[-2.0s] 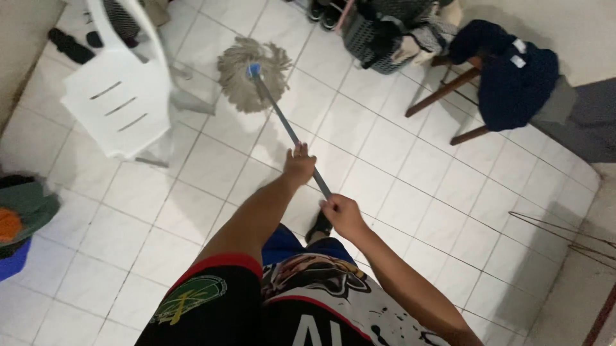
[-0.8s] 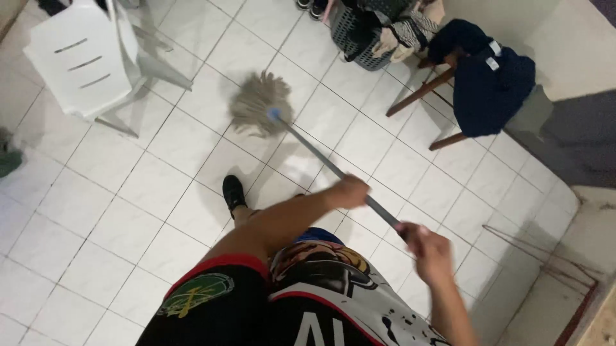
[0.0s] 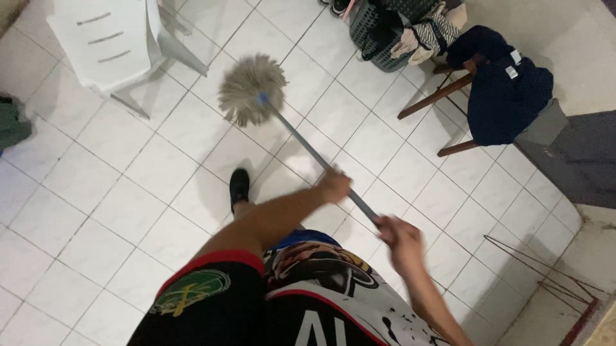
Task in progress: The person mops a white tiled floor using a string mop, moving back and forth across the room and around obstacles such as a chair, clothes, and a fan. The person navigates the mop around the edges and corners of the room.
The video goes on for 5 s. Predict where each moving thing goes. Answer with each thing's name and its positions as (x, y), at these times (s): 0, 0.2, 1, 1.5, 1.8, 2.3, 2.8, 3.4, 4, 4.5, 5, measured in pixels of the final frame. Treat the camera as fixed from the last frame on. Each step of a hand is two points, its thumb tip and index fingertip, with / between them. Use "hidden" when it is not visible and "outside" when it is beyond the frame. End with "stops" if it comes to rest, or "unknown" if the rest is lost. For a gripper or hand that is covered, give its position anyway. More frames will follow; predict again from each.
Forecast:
string mop with gray handle: (300, 140) (318, 161) (231, 178) (162, 172) (201, 205) (256, 275) (227, 283) (132, 281) (117, 332) (128, 337) outside
left hand: (347, 190)/(344, 192) (366, 208)/(363, 205) (280, 227)/(278, 225) (227, 206)/(229, 194) (258, 242)/(259, 234) (300, 305)/(300, 304) (288, 303)/(289, 295) (195, 298)/(195, 293) outside/(187, 345) outside/(206, 342) outside
right hand: (392, 216)/(381, 219) (430, 227)/(415, 251) (278, 279)/(271, 300) (216, 239)/(220, 250) (262, 298)/(263, 304) outside outside outside outside outside outside

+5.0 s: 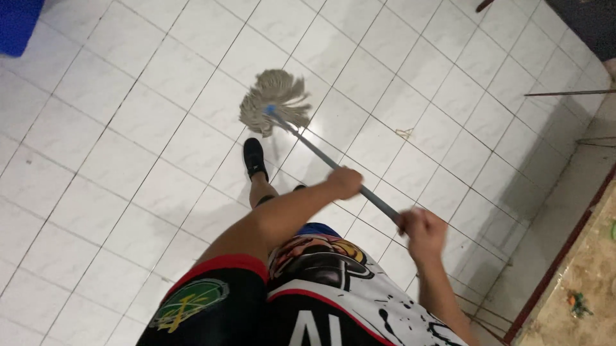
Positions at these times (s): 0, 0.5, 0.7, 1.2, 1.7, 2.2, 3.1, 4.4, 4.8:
string mop with gray handle: (310, 146) (285, 159) (254, 179) (170, 190) (153, 199) (176, 211) (159, 239) (158, 230) (132, 287)
left hand: (358, 187)/(352, 188) (339, 194)/(335, 192) (318, 208)/(313, 208) (245, 210)/(244, 208) (230, 218)/(230, 214) (255, 234)/(258, 220) (254, 278)/(253, 267) (201, 248)/(209, 232) (192, 323)/(190, 315)
right hand: (415, 209)/(403, 227) (383, 218)/(374, 234) (357, 229)/(357, 251) (270, 234)/(265, 246) (234, 251)/(239, 266) (246, 287)/(245, 299) (252, 298)/(254, 307) (158, 313)/(167, 302) outside

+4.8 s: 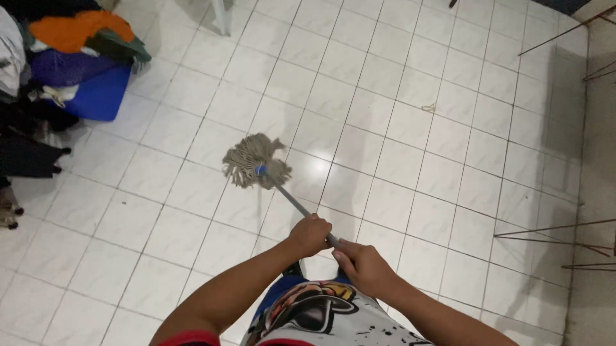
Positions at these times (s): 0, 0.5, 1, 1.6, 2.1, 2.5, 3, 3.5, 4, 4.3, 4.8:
string mop with gray handle: (285, 193) (264, 167) (275, 174) (337, 222) (291, 242) (245, 271) (219, 306) (146, 301) (147, 304) (90, 288) (109, 249)
left hand: (327, 243)/(323, 237) (310, 213)/(307, 209) (318, 221)/(317, 211) (385, 246)/(385, 241) (342, 242)/(338, 241) (302, 258)/(294, 247) (298, 288)/(293, 286) (225, 276)/(215, 264) (224, 274)/(216, 264) (174, 269)/(161, 259) (186, 221)/(179, 217)
right hand: (338, 254)/(332, 253) (318, 219)/(313, 224) (331, 234)/(327, 233) (429, 276)/(427, 271) (380, 275)/(382, 271) (331, 286)/(332, 283) (306, 331)/(310, 331) (217, 318)/(226, 315) (219, 331)/(231, 322) (160, 296)/(177, 289) (143, 237)/(151, 236)

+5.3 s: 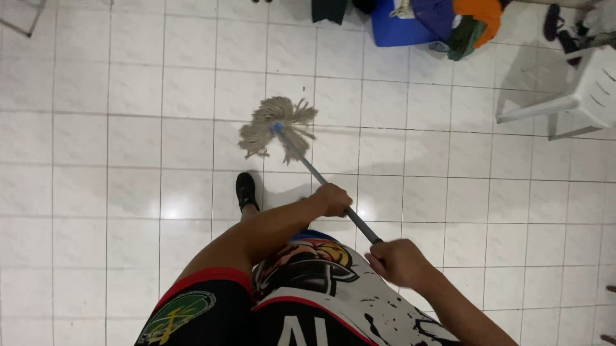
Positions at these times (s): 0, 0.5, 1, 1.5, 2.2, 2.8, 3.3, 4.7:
string mop with gray handle: (306, 163) (242, 89) (202, 47) (226, 68) (267, 45) outside outside outside
left hand: (344, 214)/(340, 209) (286, 142)/(286, 128) (245, 104)/(244, 89) (278, 119)/(275, 116) (320, 108)/(320, 99) (312, 60)/(314, 50) (273, 17)/(258, 15) (224, 27)/(230, 21)
right hand: (368, 258)/(381, 264) (299, 171)/(289, 155) (246, 117)/(240, 102) (279, 133)/(278, 116) (319, 98)/(324, 89) (336, 44)/(330, 39) (284, 20)/(276, 11) outside

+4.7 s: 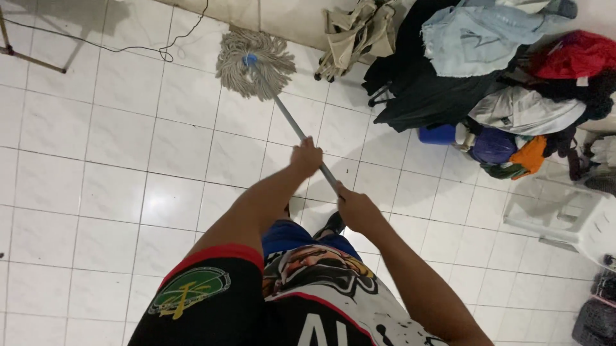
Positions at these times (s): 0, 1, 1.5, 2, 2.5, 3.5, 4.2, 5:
string mop with gray handle: (282, 108) (301, 129) (303, 154) (320, 207) (332, 231) (224, 142) (255, 142) (278, 94)
left hand: (313, 161)/(317, 150) (335, 188)/(337, 180) (341, 204)/(336, 198) (343, 245)/(342, 240) (352, 271)/(350, 265) (268, 194)/(265, 190) (298, 197)/(295, 193) (303, 146)/(302, 148)
right hand: (340, 201)/(335, 186) (369, 233)/(370, 219) (366, 261)/(364, 243) (371, 321)/(369, 299) outside/(380, 332) (268, 252)/(275, 239) (308, 250)/(314, 238) (322, 191)/(327, 182)

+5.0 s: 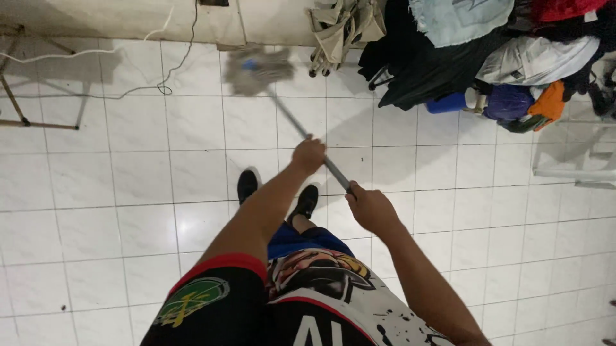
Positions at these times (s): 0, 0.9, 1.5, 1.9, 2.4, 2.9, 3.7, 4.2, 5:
string mop with gray handle: (284, 111) (206, 110) (220, 92) (172, 106) (196, 80) (221, 72) (247, 53) (274, 54) (261, 51)
left hand: (318, 153)/(317, 155) (267, 159)/(264, 159) (275, 151)/(273, 152) (249, 155)/(250, 149) (261, 129)/(262, 122) (289, 117)/(290, 114) (318, 83)/(316, 86) (351, 86)/(345, 88) (335, 82)/(331, 76)
right hand: (349, 197)/(351, 186) (275, 189)/(283, 181) (262, 194)/(273, 184) (247, 176)/(253, 167) (258, 158)/(264, 149) (299, 142)/(307, 132) (358, 92)/(356, 87) (389, 90)/(392, 81) (373, 90)/(369, 81)

